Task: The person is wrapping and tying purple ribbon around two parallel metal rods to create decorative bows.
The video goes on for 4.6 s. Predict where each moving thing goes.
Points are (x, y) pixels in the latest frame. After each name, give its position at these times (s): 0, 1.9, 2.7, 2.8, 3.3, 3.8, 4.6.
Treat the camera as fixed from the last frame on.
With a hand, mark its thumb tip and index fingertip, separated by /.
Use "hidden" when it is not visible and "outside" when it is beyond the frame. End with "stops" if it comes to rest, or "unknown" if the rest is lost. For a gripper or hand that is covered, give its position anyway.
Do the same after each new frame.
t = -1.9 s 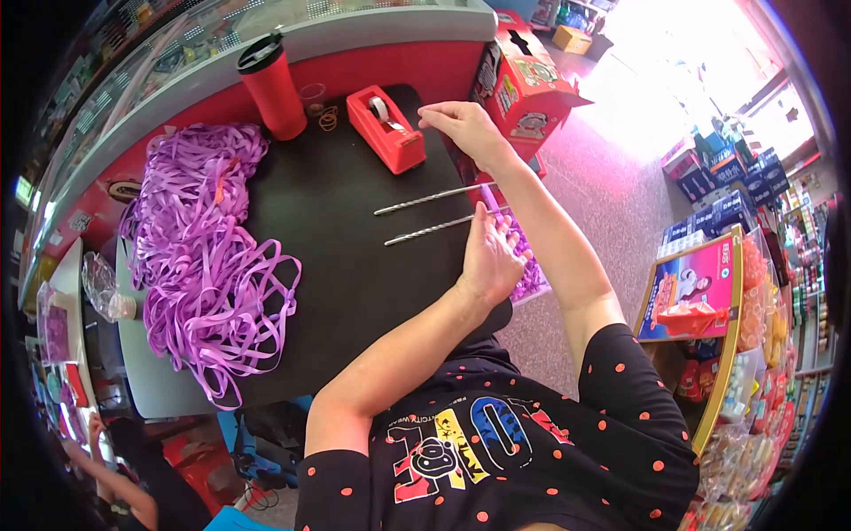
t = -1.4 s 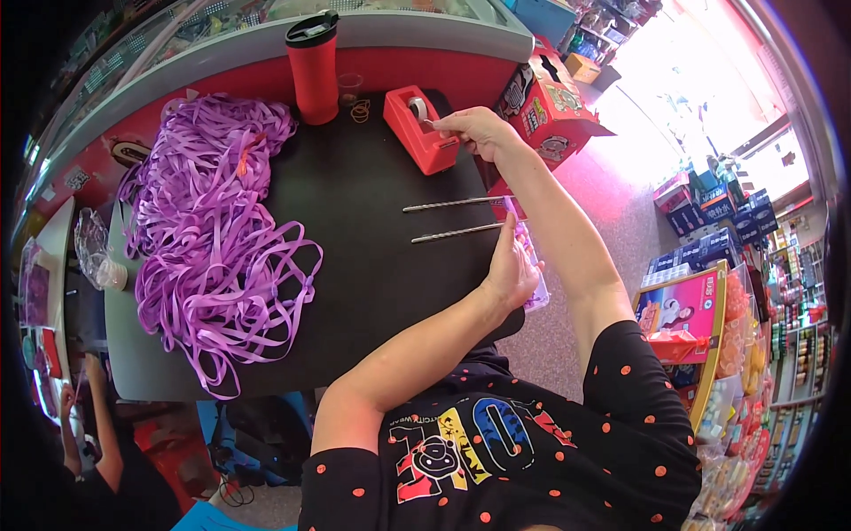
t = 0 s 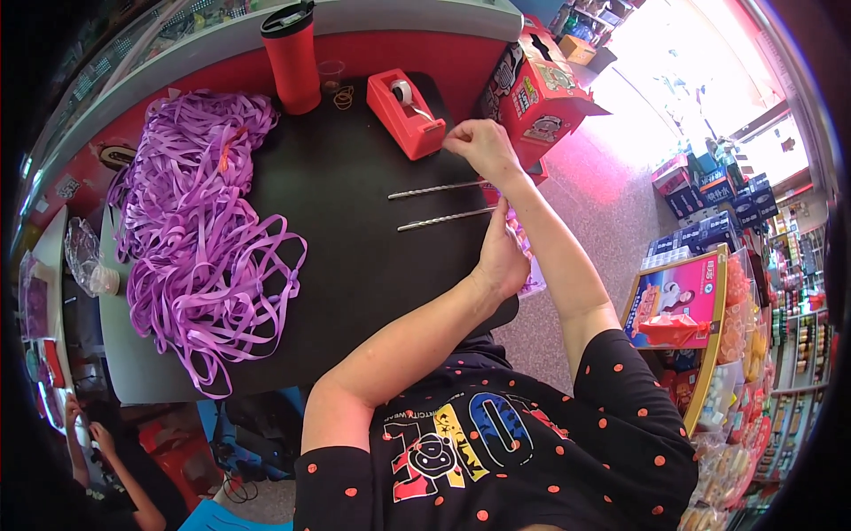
left hand: (503, 195)/(524, 192) (533, 229)/(502, 209) (534, 238)/(506, 209) (531, 240)/(505, 211) (528, 245)/(501, 218) (526, 245)/(503, 213) (523, 239)/(512, 206)
right hand: (449, 141)/(455, 140) (503, 195)/(503, 195) (513, 191)/(502, 195) (497, 201)/(482, 202) (493, 208)/(482, 206) (498, 197)/(492, 202) (515, 180)/(502, 200)

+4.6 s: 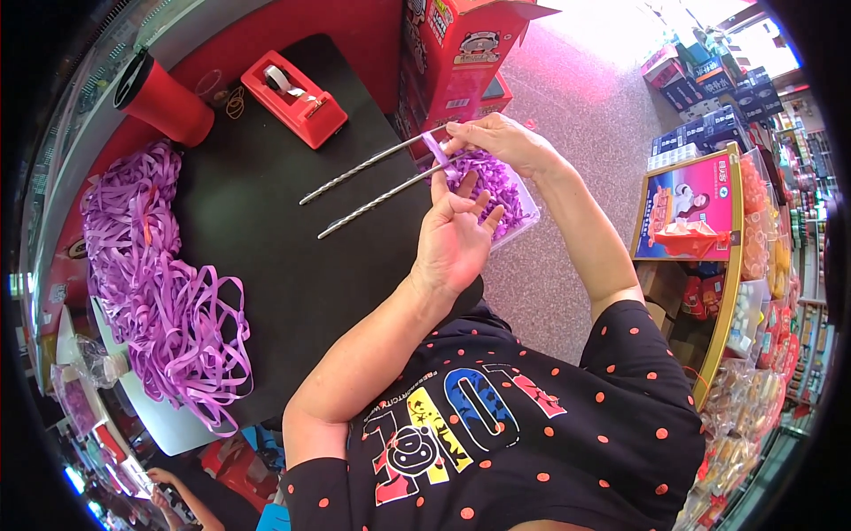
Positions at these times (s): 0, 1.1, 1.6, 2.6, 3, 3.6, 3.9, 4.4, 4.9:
purple ribbon: hidden hidden hidden hidden hidden hidden (221, 327) hidden (520, 151)
left hand: (470, 202)/(456, 157) (463, 200)/(452, 157) (466, 198)/(455, 157) (466, 188)/(458, 154) (484, 206)/(469, 164) (221, 344)/(215, 342) (223, 331)/(215, 331) unknown
right hand: (450, 125)/(445, 149) (433, 157)/(423, 165) (460, 147)/(465, 144) (470, 123)/(451, 115) (444, 126)/(439, 120) (508, 156)/(501, 151) (529, 214)/(525, 210) (546, 179)/(542, 168) (601, 150)/(530, 73)

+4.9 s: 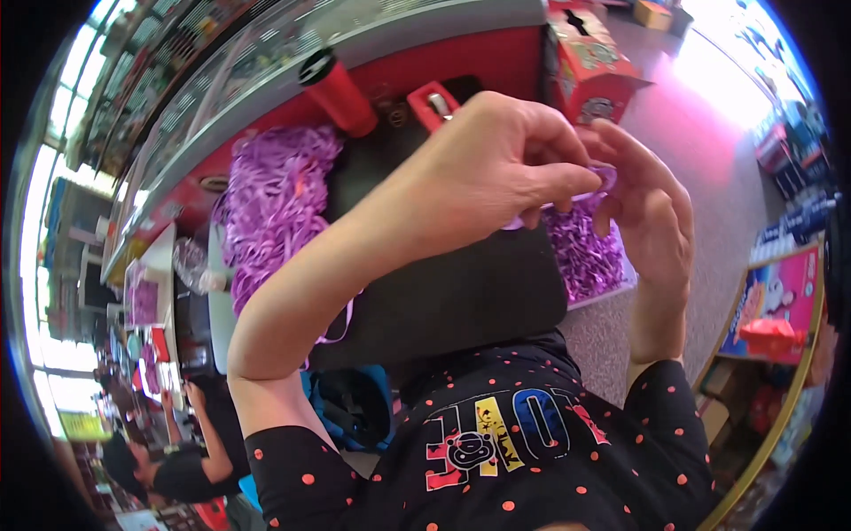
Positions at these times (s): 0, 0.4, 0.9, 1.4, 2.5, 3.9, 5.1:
purple ribbon: (598, 179) (648, 186) (568, 181) (553, 184) (548, 198) (571, 265) (535, 122)
left hand: (590, 177)/(586, 175) (635, 181)/(635, 182) (570, 171)/(565, 171) (546, 175)/(545, 171) (545, 181)/(543, 179) stops
right hand: (651, 185)/(615, 133) (666, 192)/(663, 180) (579, 188)/(568, 194) (560, 190)/(548, 197) (555, 213)/(553, 206) (576, 369)/(586, 363) (554, 30)/(527, 23)

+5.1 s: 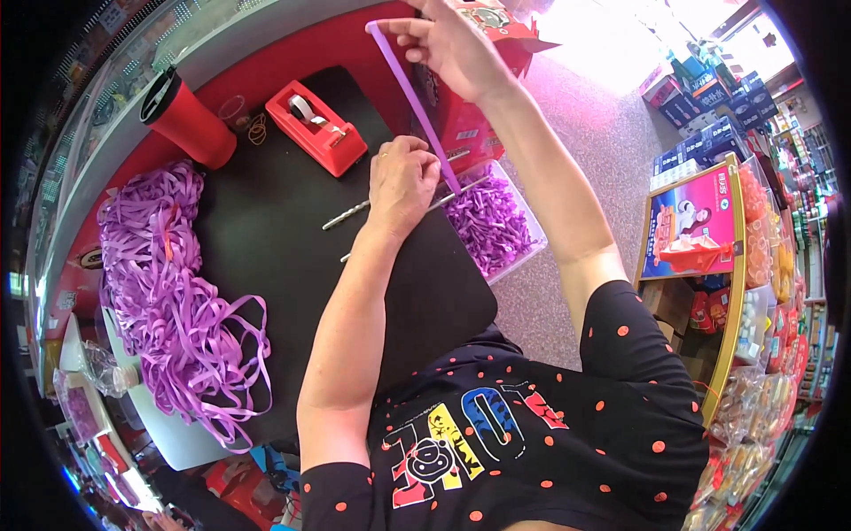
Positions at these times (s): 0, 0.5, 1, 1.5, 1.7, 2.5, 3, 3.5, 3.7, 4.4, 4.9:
purple ribbon: (415, 104) (420, 136) (450, 186) (470, 215) (472, 218) (445, 146) (449, 174) (450, 183) (451, 181) stops
left hand: (434, 168)/(433, 164) (430, 174)/(431, 163) (429, 179)/(432, 167) (429, 173)/(433, 160) (428, 174)/(432, 159) (428, 173)/(428, 163) (432, 174)/(431, 165) (428, 163)/(421, 140) (437, 166)/(433, 148) (437, 189)/(474, 175) (436, 193)/(463, 184)
right hand: outside (420, 54)/(394, 63) (454, 209)/(445, 198) (528, 267)/(514, 248) (540, 271)/(521, 248) (508, 85)/(458, 70) (458, 110)/(435, 111) (490, 194)/(471, 196) (480, 187)/(471, 185) (481, 167)/(474, 170) (379, 98)/(375, 93)

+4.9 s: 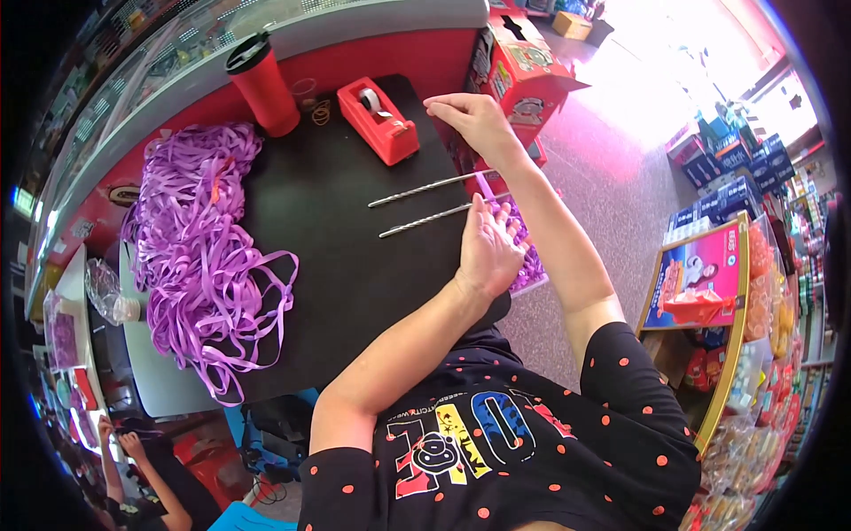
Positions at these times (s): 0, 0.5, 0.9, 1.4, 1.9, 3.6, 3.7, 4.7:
piece of clear tape: hidden (390, 112) (407, 114) (415, 129) hidden hidden hidden hidden
left hand: (470, 196)/(492, 198) (479, 192)/(500, 194) (480, 191)/(502, 198) (484, 191)/(510, 178) (492, 196)/(507, 193) (519, 219)/(488, 200) (520, 219)/(489, 199) (523, 225)/(490, 198)
right hand: (436, 107)/(432, 103) (395, 110)/(402, 117) (415, 115)/(424, 124) (416, 131)/(419, 138) (483, 162)/(482, 172) (492, 180)/(494, 183) stops

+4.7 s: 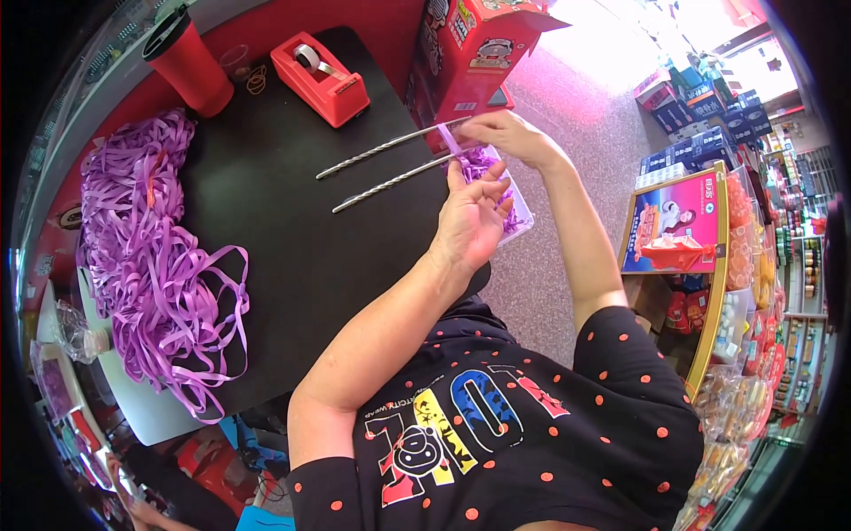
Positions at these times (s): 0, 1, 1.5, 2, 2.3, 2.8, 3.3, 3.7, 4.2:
right hand: (463, 136)/(456, 138) (452, 139)/(443, 143) (479, 127)/(460, 139) (446, 151)/(433, 157) (437, 151)/(423, 159) (463, 137)/(470, 135) (442, 148)/(461, 136) (449, 141)/(460, 138) (453, 139)/(463, 129)

